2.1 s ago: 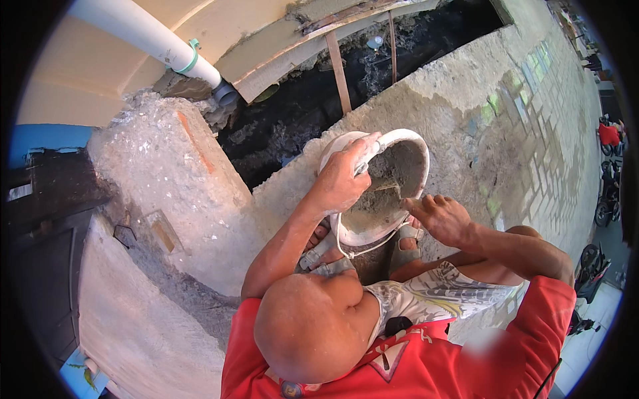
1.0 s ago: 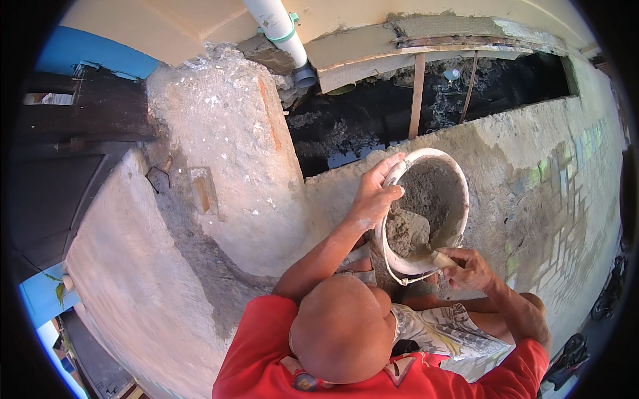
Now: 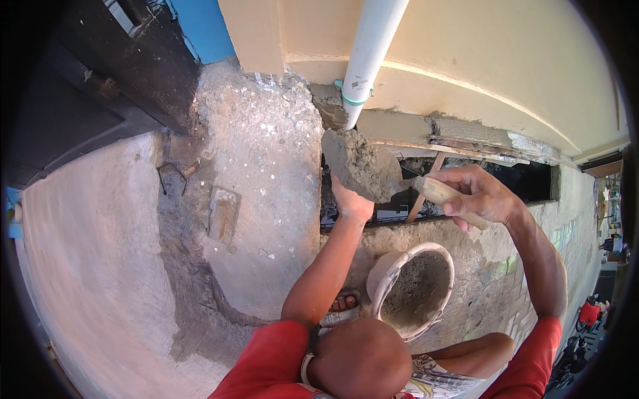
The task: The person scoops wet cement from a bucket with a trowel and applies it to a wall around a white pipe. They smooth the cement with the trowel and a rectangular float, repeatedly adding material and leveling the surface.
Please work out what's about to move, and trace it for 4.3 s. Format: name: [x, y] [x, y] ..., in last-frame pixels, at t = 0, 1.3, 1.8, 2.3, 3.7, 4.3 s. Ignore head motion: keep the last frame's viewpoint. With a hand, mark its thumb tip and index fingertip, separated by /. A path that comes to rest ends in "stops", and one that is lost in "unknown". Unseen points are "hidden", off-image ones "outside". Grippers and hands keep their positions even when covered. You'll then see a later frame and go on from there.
wooden-handled trowel: [397, 183] [350, 92] [352, 90] [362, 86] [332, 127] [333, 124]
left hand: [334, 159]/[351, 144] [314, 104]/[324, 92] [315, 105]/[326, 94] [306, 102]/[323, 95] [296, 67]/[288, 82] [280, 83]/[269, 82]
right hand: [445, 210]/[426, 185] [386, 82]/[382, 97] [386, 77]/[390, 91] [403, 78]/[408, 92] [328, 155]/[337, 161] [337, 158]/[348, 161]

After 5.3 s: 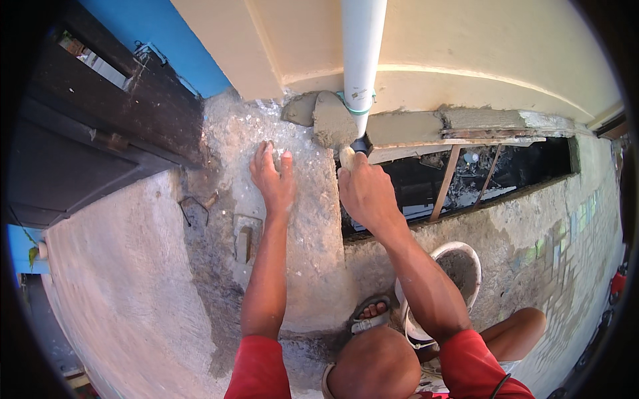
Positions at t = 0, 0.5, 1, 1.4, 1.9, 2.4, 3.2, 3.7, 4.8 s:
wooden-handled trowel: [341, 140] [333, 136] [308, 145] [320, 158] [298, 168] [311, 149] [337, 141] [329, 141] [402, 168]
left hand: [288, 154]/[269, 145] [287, 156]/[268, 146] [274, 157]/[258, 148] [268, 160]/[254, 152] [264, 161]/[251, 154] [262, 163]/[253, 153] [247, 170]/[245, 158] [250, 169]/[248, 156] [244, 173]/[233, 160]
right hand: [347, 175]/[359, 172] [337, 161]/[348, 165] [314, 175]/[325, 174] [332, 193]/[346, 189] [312, 199]/[324, 189] [316, 178]/[329, 175] [339, 169]/[351, 171] [328, 173]/[341, 169] [431, 200]/[429, 175]

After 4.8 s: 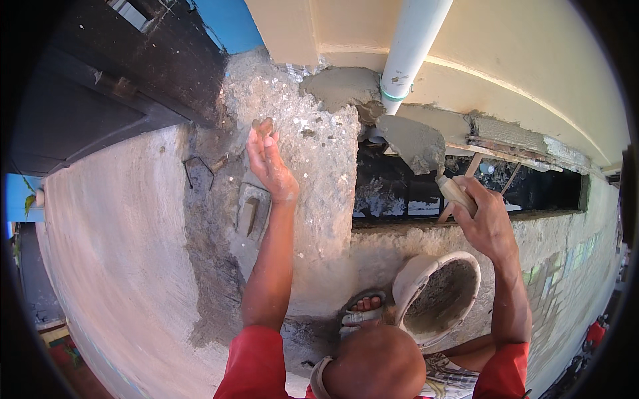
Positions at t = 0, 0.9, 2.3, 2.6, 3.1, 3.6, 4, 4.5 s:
wooden-handled trowel: [432, 168] [470, 309] [463, 282] stops
rectangular plastering float: [251, 211] [342, 201] [365, 120] [364, 114] [367, 125] [364, 114] [364, 113] [372, 137]
left hand: [263, 140]/[254, 124] [335, 218]/[326, 201] [319, 155]/[283, 131] [320, 156]/[285, 131] [322, 156]/[290, 131] stops
right hand: [455, 207]/[458, 181] [490, 326]/[493, 319] [373, 127]/[360, 129] [373, 121]/[361, 121] [376, 135]/[365, 135] [377, 122]/[364, 120] [372, 117]/[363, 117] [379, 145]/[371, 141]

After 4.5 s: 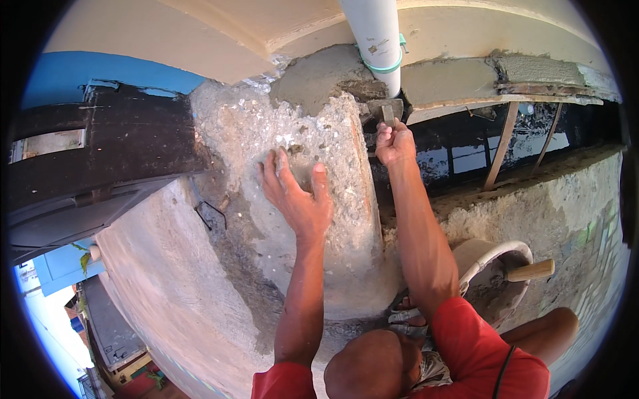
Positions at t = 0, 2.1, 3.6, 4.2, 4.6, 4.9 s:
rectangular plastering float: [384, 111] [344, 76] [291, 99] [277, 130] [277, 136] [379, 130]
right hand: [395, 116]/[385, 115] [353, 87]/[360, 59] [307, 116]/[304, 88] [295, 133]/[287, 112] [295, 150]/[291, 127] [386, 124]/[384, 112]

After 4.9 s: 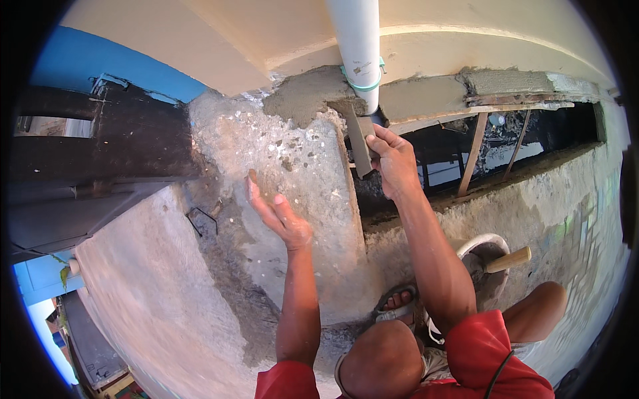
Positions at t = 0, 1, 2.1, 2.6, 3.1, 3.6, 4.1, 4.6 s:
rectangular plastering float: [359, 142] [368, 131] [344, 107] [319, 115] [345, 105] [326, 109] [337, 115] [275, 118]
left hand: [276, 195]/[254, 175] [283, 190]/[262, 172] [286, 191]/[265, 172] [287, 190]/[266, 173] [286, 190]/[266, 173] [286, 190]/[266, 173] stops
right hand: [366, 136]/[364, 126] [378, 139]/[369, 135] [356, 108]/[347, 113] [341, 117]/[334, 121] [355, 103]/[349, 108] [328, 113]/[333, 113] [343, 129]/[350, 101] [291, 137]/[286, 112]

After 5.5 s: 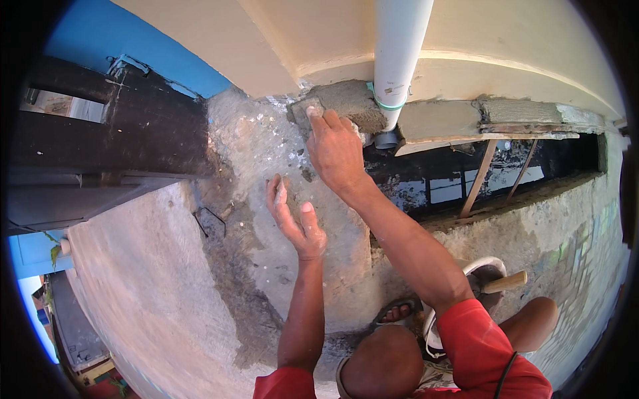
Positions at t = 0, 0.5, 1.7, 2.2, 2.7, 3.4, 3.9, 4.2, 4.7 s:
white plastic cement bucket: [471, 297] [471, 297] [477, 309] [470, 301] [537, 316] outside outside outside hidden
wooden-handled trowel: [486, 287] [486, 287] [486, 287] [486, 287] [531, 279] outside outside [528, 395] hidden
rectangular plastering float: [308, 117] [288, 152] [537, 258] [546, 249] hidden hidden hidden hidden hidden
left hand: [306, 203]/[283, 182] [292, 208]/[270, 184] [431, 285]/[416, 256] [433, 299]/[427, 286] [458, 329]/[456, 302] outside outside outside unknown
right hand: [316, 137]/[314, 111] [312, 168]/[310, 139] [552, 260]/[547, 239] [561, 256]/[555, 234] unknown

